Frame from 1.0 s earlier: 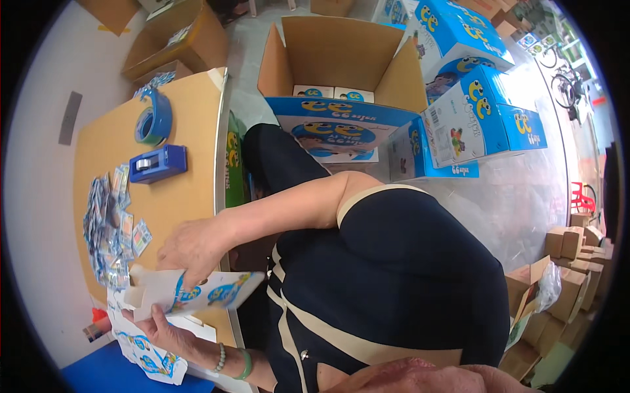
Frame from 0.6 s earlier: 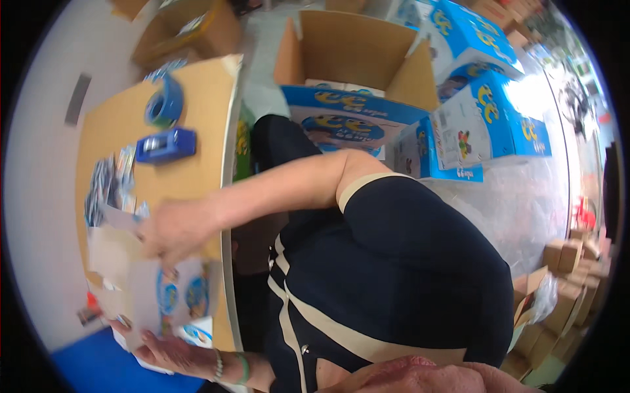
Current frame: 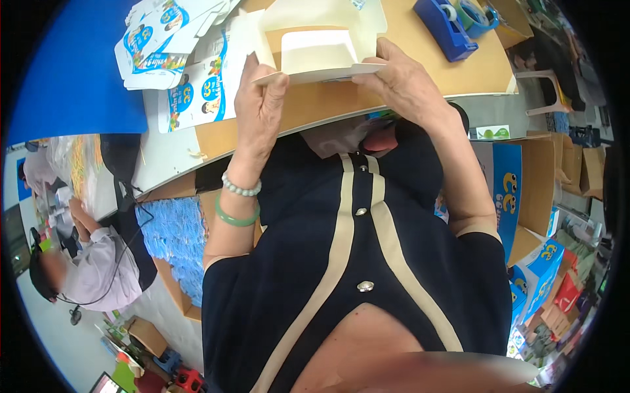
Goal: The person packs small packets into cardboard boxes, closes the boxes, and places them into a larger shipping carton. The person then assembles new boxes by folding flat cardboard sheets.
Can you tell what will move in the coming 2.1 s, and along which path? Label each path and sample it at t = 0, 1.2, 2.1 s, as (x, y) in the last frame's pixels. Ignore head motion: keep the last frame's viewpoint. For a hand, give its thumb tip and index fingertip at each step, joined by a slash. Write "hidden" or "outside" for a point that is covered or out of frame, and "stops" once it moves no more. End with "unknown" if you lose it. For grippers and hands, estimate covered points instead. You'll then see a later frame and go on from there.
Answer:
small white and blue printed cardboard box: (317, 47) (329, 45) (331, 55)
left hand: (293, 80)/(282, 86) (290, 64)/(290, 28) (298, 30)/(295, 15)
right hand: (361, 74)/(357, 66) (357, 27)/(361, 6) (335, 44)/(337, 14)

